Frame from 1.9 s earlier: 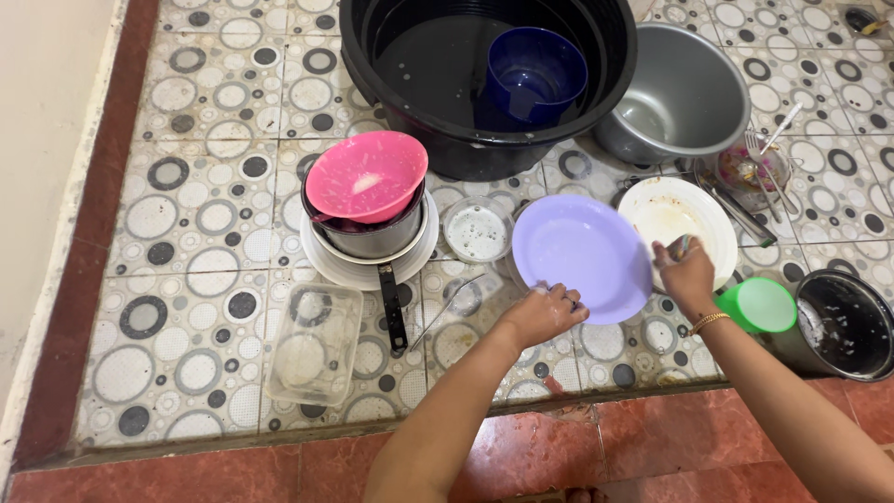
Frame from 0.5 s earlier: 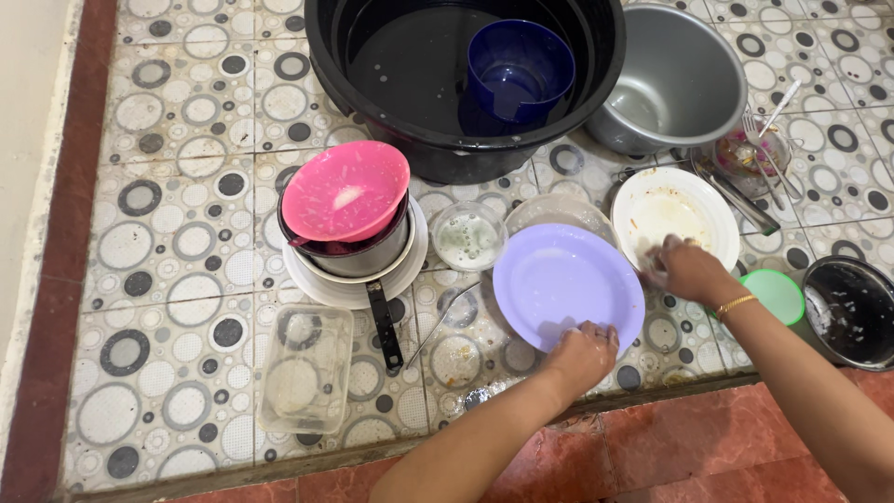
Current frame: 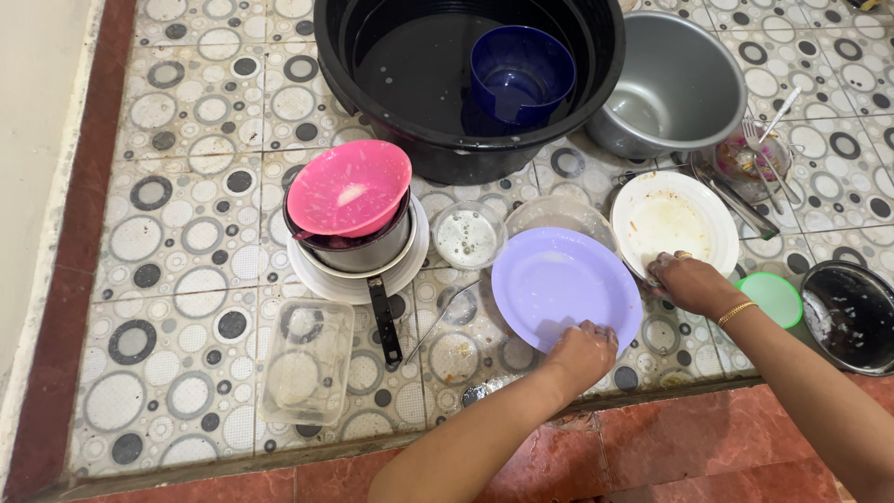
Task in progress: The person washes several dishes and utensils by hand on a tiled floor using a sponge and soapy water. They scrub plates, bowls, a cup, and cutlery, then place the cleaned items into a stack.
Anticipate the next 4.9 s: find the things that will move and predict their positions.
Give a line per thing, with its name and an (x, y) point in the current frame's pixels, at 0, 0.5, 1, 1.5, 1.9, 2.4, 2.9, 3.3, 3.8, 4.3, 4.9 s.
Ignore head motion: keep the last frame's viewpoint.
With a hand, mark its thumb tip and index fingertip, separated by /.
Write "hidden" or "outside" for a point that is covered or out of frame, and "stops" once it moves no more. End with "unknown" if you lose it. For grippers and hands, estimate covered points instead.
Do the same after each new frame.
purple plastic plate: (567, 291) (571, 287) (576, 272) (573, 284) (574, 284) (575, 268) (578, 255) stops
white plate: (675, 229) (677, 228) (678, 227) (678, 228) (679, 226) (686, 214) (690, 215) (688, 215) (677, 215) (673, 209) (687, 201)
multicolored striped sponge: (657, 272) (658, 271) hidden hidden hidden hidden (755, 231) (743, 239) (727, 243) (721, 237) (754, 213)
left hand: (592, 352)/(606, 329) (591, 344)/(609, 319) (593, 323)/(598, 307) (603, 340)/(603, 327) (598, 339)/(601, 324) (585, 322)/(594, 304) (575, 315)/(587, 294) stops
right hand: (653, 289)/(656, 275) (655, 291)/(660, 276) (658, 276)/(668, 259) (648, 285)/(654, 272) (651, 277)/(653, 267) (657, 256)/(659, 250) (727, 238)/(758, 240) (720, 244)/(744, 246) (700, 246)/(717, 248) (691, 239)/(710, 244) (728, 214)/(741, 216)

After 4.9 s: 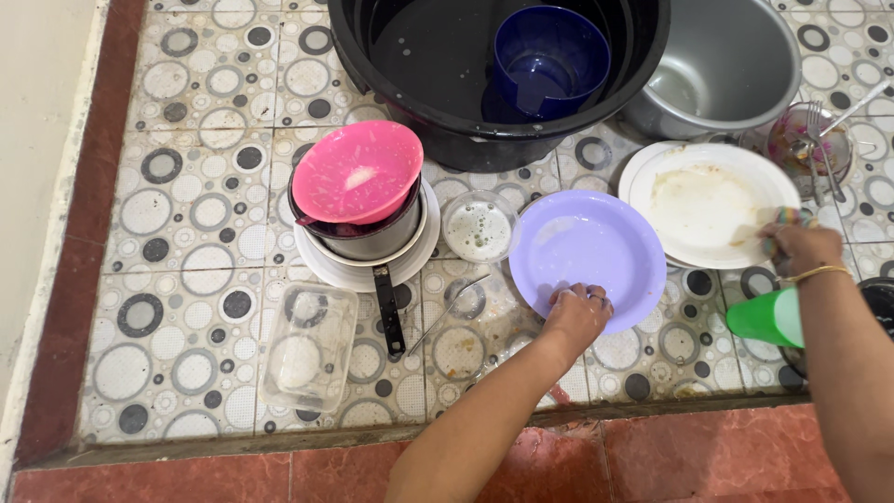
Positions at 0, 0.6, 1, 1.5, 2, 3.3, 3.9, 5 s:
purple plastic plate: (587, 261) (584, 296) stops
white plate: (715, 205) (783, 180) (646, 213) (626, 245) (603, 250) (618, 277) (599, 260) (580, 247)
multicolored striped sponge: (789, 224) outside (766, 216) (683, 162) (560, 243) (614, 205) (615, 204) (600, 206)
left hand: (577, 325)/(598, 298) (639, 244)/(603, 228) (573, 240)/(565, 217) (554, 253)/(545, 231) (549, 274)/(531, 230) (566, 284)/(551, 236) (554, 271)/(538, 231) (530, 253)/(523, 228)
right hand: (760, 223)/(774, 226) (861, 207)/(862, 195) (752, 196)/(768, 202) (661, 173)/(691, 146) (552, 273)/(547, 217) (608, 210)/(611, 192) (604, 215)/(606, 198) (593, 243)/(589, 215)

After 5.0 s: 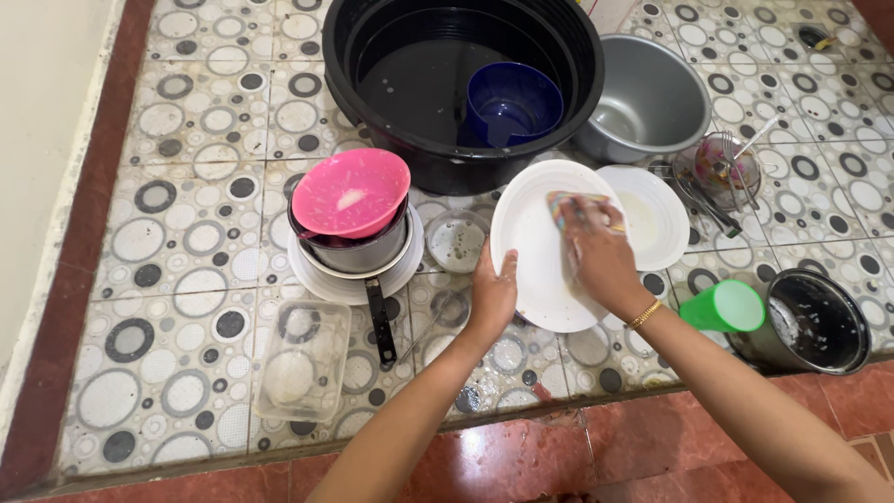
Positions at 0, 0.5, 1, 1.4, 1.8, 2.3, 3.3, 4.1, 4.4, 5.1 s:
white plate: (559, 246) (555, 244) (586, 260) (573, 248) (570, 247) (567, 246) (580, 258) (547, 224) stops
multicolored striped sponge: (573, 211) (583, 226) (569, 195) (582, 220) (583, 223) (576, 212) (551, 188) (586, 230) (548, 285) (526, 283)
left hand: (516, 253)/(508, 233) (514, 251)/(501, 223) (538, 261)/(528, 240) (528, 252)/(519, 232) (521, 247)/(517, 229) (523, 246)/(513, 224) (532, 260)/(521, 235) (501, 227)/(492, 209) (501, 227)/(492, 208) (497, 237)/(495, 223)
right hand: (569, 243)/(564, 219) (576, 252)/(575, 218) (555, 225)/(572, 179) (561, 246)/(578, 196) (562, 250)/(580, 202) (561, 241)/(568, 201) (539, 236)/(546, 181) (572, 263)/(572, 213) (559, 320)/(534, 281) (512, 319)/(512, 269)

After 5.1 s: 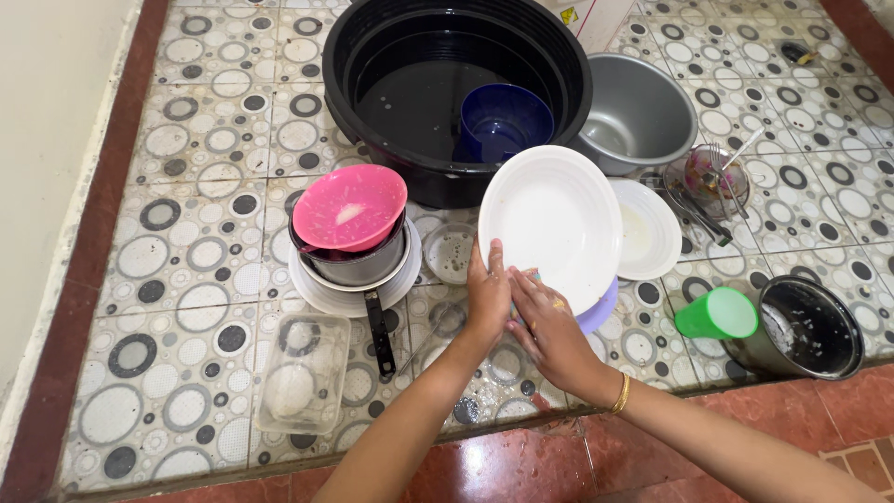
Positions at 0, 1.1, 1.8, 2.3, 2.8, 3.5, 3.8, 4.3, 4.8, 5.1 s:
white plate: (550, 233) (552, 260) (559, 263) (555, 264) (589, 250) (565, 271) (564, 270) (545, 221) (560, 271) (562, 302)
multicolored striped sponge: (524, 291) (512, 301) (531, 301) (558, 289) (702, 217) (594, 195) (524, 243) (558, 306) (633, 228) (640, 273)
left hand: (496, 247)/(494, 234) (489, 257)/(494, 254) (502, 257)/(496, 252) (495, 252)/(493, 244) (506, 226)/(508, 225) (500, 233)/(522, 248) (504, 228)/(524, 241) (454, 215)/(483, 221) (585, 301)/(578, 293) (572, 354)/(584, 346)
right hand: (511, 326)/(511, 278) (514, 311)/(509, 281) (542, 324)/(533, 282) (556, 324)/(556, 263) (659, 225)/(659, 214) (579, 206)/(574, 184) (520, 257)/(509, 225) (552, 300)/(523, 274) (633, 203)/(624, 204) (624, 286)/(630, 275)

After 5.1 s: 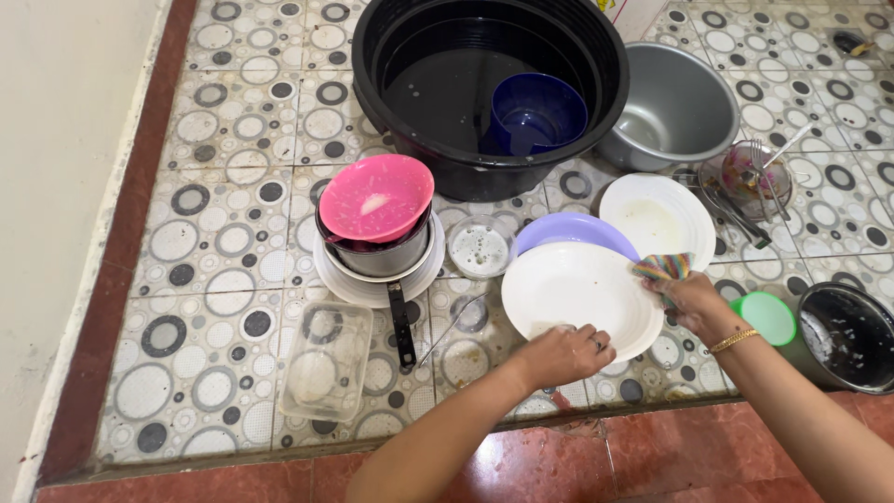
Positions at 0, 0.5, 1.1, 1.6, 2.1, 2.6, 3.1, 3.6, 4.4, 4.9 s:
white plate: (583, 302) (575, 288) (577, 268) (606, 219) stops
white plate: (657, 224) (657, 224) (671, 208) (716, 183) (633, 180) (569, 239) (559, 252) (606, 252) (602, 267) (640, 282)
multicolored striped sponge: (662, 270) (642, 263) (653, 269) (702, 234) (617, 295) (472, 247) (510, 207) (587, 213) (584, 277) (570, 287)
left hand: (590, 353)/(602, 345) (576, 341)/(594, 327) (558, 333)/(568, 314) (605, 300)/(584, 289) (562, 258)/(552, 245) (554, 286)/(563, 288) (525, 276)/(521, 265) (532, 255)/(527, 252) (511, 247)/(511, 244) (534, 252)/(534, 246)
right hand: (645, 283)/(651, 272) (636, 267)/(643, 262) (657, 283)/(654, 260) (695, 240)/(701, 231) (618, 294)/(609, 279) (483, 256)/(466, 242) (502, 193)/(505, 209) (569, 237)/(575, 220) (578, 313)/(575, 266) (580, 353)/(563, 278)

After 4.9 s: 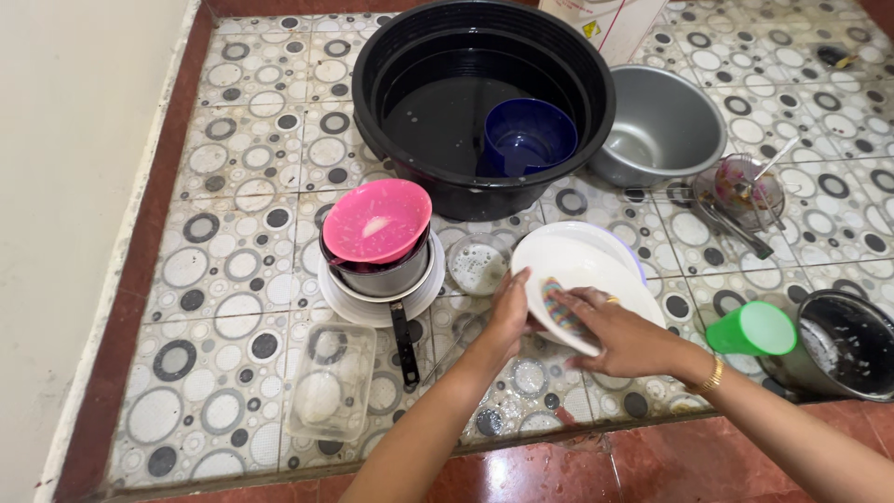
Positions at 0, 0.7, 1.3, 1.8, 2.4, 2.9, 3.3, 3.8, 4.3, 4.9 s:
white plate: (585, 293) (586, 290) (594, 280) (573, 248) (580, 257) (618, 288) (603, 294) (597, 295) (598, 286) (598, 286)
multicolored striped sponge: (562, 302) (702, 225) (552, 251) (603, 273) (584, 296) (650, 298) (687, 299) hidden hidden (671, 261)
green plastic cup: (751, 330) (751, 330) (751, 330) (751, 330) (751, 330) (751, 330) (751, 330) (753, 329) (745, 327) (635, 296)
left hand: (525, 269)/(526, 263) (542, 255)/(550, 266) (522, 248)/(554, 245) (510, 232)/(523, 239) (515, 240)/(532, 244) (616, 333)/(625, 328) (586, 343)/(598, 338) (579, 345)/(588, 337) (607, 370)/(603, 325) (663, 297)/(630, 254)
right hand: (575, 366)/(555, 293) (683, 203)/(672, 234) (542, 287)/(525, 247) (602, 296)/(603, 247) (582, 328)/(570, 287) (670, 261)/(652, 262) (671, 302)/(673, 299) (727, 343)/(742, 330) (726, 330)/(748, 324) (653, 260)/(659, 247)

